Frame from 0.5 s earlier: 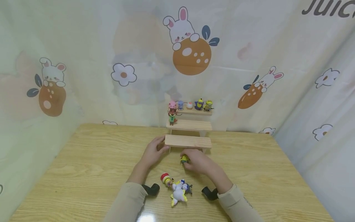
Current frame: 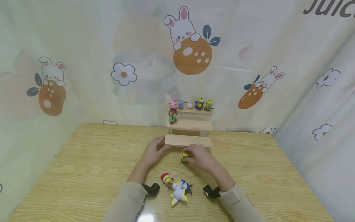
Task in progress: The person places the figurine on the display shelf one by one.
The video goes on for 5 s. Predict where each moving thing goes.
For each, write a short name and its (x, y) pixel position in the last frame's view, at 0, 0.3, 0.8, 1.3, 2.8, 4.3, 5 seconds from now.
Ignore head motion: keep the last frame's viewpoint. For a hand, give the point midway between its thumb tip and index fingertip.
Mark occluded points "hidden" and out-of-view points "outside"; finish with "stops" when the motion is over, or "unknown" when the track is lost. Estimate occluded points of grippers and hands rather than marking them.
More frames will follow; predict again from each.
yellow and green minion figurine: (185, 157) (185, 153) (185, 124) (183, 120) stops
right hand: (189, 154) (189, 150) (190, 122) (187, 117) (188, 145) (182, 192) (184, 189)

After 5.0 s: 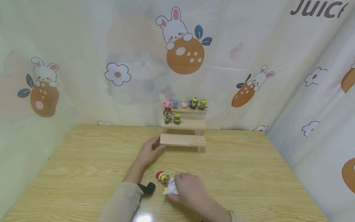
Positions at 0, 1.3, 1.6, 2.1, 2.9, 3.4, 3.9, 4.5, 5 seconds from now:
white-hooded yellow Pikachu figurine: (171, 187) (191, 161) (192, 161) (192, 161) (190, 134) (187, 119) stops
right hand: (180, 187) (198, 156) (195, 159) (196, 160) (195, 134) (195, 116) (199, 118) (199, 113) (198, 112)

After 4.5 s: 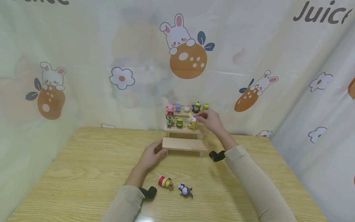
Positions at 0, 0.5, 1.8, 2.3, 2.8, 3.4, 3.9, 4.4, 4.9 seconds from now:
dark blue and white figurine: (185, 191) (185, 191) (185, 191) (185, 191) (182, 187) (183, 187) (182, 167) (187, 159) (186, 153)
right hand: (201, 116) (200, 116) (197, 143) (183, 180) (185, 185) (187, 187) (185, 166) (189, 157) (190, 150)

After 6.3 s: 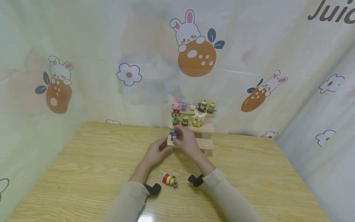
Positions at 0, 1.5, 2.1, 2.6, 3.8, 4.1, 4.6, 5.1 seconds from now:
red and yellow minion figurine: (170, 180) (170, 179) (170, 177) (183, 169) (187, 165) stops
right hand: (180, 132) (176, 175) (180, 173) (187, 166) (192, 165) (192, 165) (192, 164) (192, 160)

